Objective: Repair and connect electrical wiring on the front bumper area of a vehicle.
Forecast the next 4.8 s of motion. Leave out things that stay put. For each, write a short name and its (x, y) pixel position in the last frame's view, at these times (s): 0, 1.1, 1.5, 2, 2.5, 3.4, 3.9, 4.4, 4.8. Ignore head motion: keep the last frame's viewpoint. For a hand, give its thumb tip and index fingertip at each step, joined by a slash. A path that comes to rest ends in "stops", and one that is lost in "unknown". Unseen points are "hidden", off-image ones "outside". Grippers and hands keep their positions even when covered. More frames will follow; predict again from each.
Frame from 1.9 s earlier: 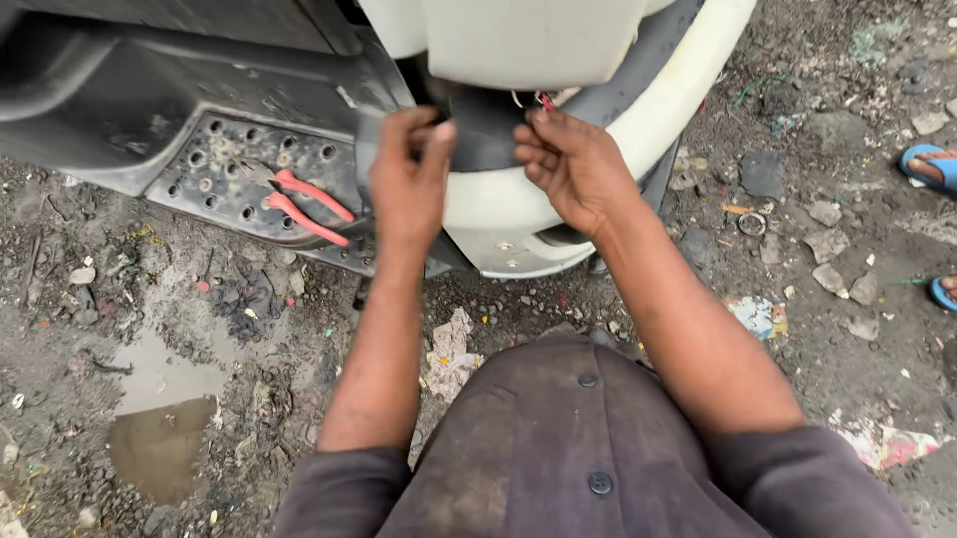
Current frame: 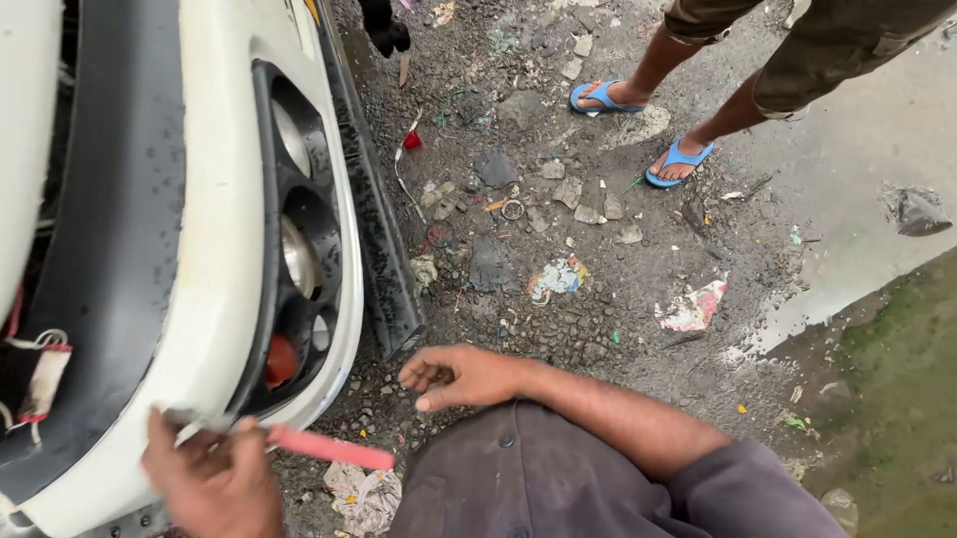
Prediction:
red-handled pliers: (277, 436) (629, 226) (615, 155) (554, 13) (534, 25) (464, 47) (452, 23) outside outside
left hand: (250, 435)/(169, 423) (452, 163)/(442, 161) (439, 177)/(430, 180) (417, 150)/(410, 159) (413, 120)/(411, 125) (413, 52)/(412, 59) outside outside outside
right hand: (422, 408)/(405, 382) (618, 239)/(622, 252) (610, 152)/(611, 166) (547, 25)/(546, 35) (533, 35)/(540, 46) (471, 44)/(479, 48) unknown

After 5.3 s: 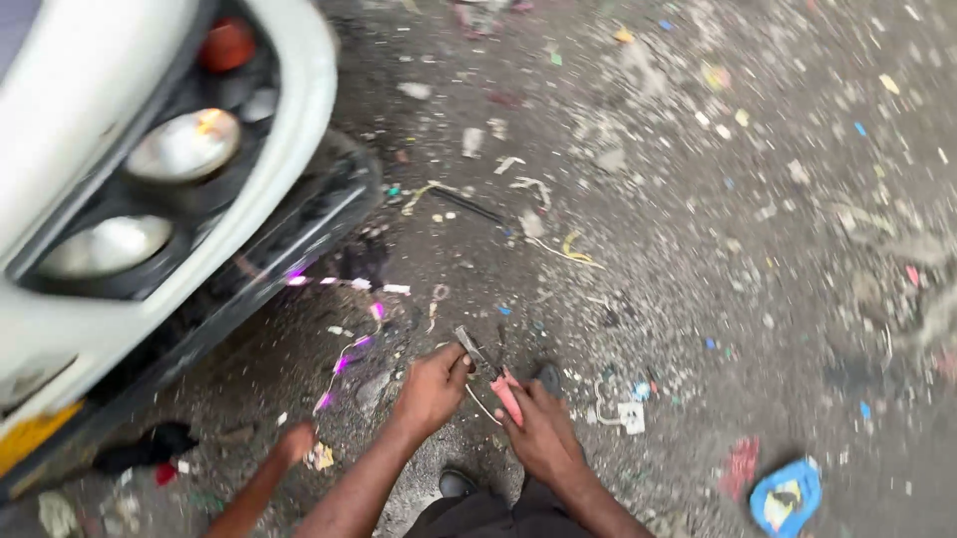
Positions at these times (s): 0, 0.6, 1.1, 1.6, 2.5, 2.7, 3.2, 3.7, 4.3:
red-handled pliers: (496, 381) (551, 417) (584, 466) (625, 416) (600, 455) (596, 493) outside outside outside
short white wire piece: (477, 399) outside outside outside outside outside outside hidden hidden
left hand: (464, 360)/(462, 360) (491, 437)/(502, 419) (536, 490)/(538, 498) (556, 514)/(572, 507) outside outside outside outside outside
right hand: (495, 419)/(500, 386) (565, 469)/(546, 433) (619, 501)/(606, 461) (662, 462)/(637, 474) (649, 505)/(646, 506) (650, 530)/(653, 523) outside outside outside

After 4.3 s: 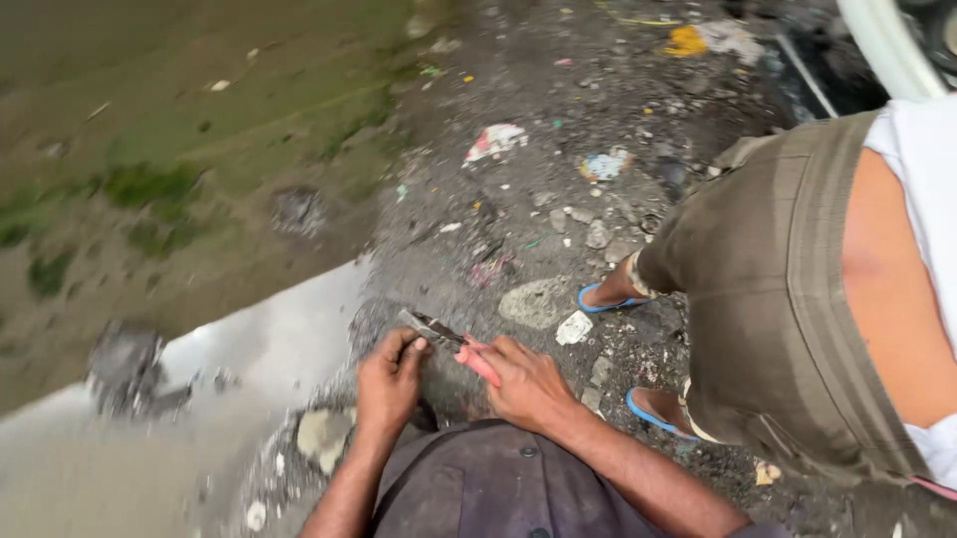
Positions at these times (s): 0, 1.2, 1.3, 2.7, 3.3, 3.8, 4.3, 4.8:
red-handled pliers: (458, 348) (496, 64) (519, 48) outside outside outside stops
left hand: (425, 344)/(425, 342) (471, 33)/(465, 49) (497, 14)/(495, 29) outside outside outside outside outside
right hand: (493, 375)/(472, 346) (495, 92)/(482, 93) (520, 80)/(507, 80) outside outside outside outside outside

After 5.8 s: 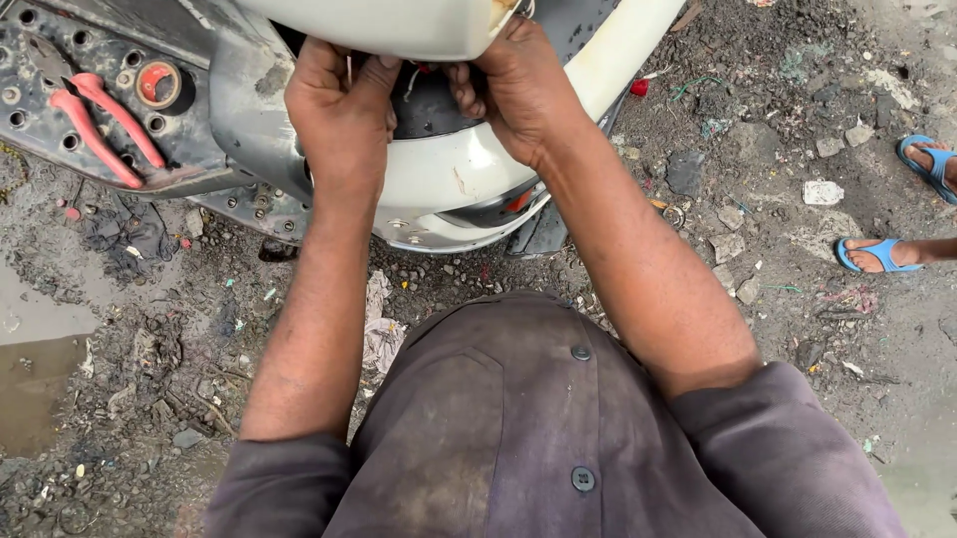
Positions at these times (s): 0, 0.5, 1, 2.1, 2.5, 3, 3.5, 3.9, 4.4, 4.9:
left hand: (391, 48)/(377, 38) (401, 81)/(399, 65) (394, 67)/(389, 74) (408, 92)/(396, 91) (403, 88)/(402, 83) (392, 96)/(397, 78) (400, 105)/(389, 116) (410, 113)/(406, 119) (407, 130)/(405, 135) (409, 130)/(412, 117)
right hand: (447, 37)/(451, 53) (443, 47)/(443, 66) (433, 76)/(422, 83) (465, 76)/(453, 86) (466, 92)/(462, 75) (462, 83)/(461, 77) (474, 102)/(470, 82) (481, 123)/(475, 78) (482, 133)/(475, 104) (491, 135)/(488, 127)

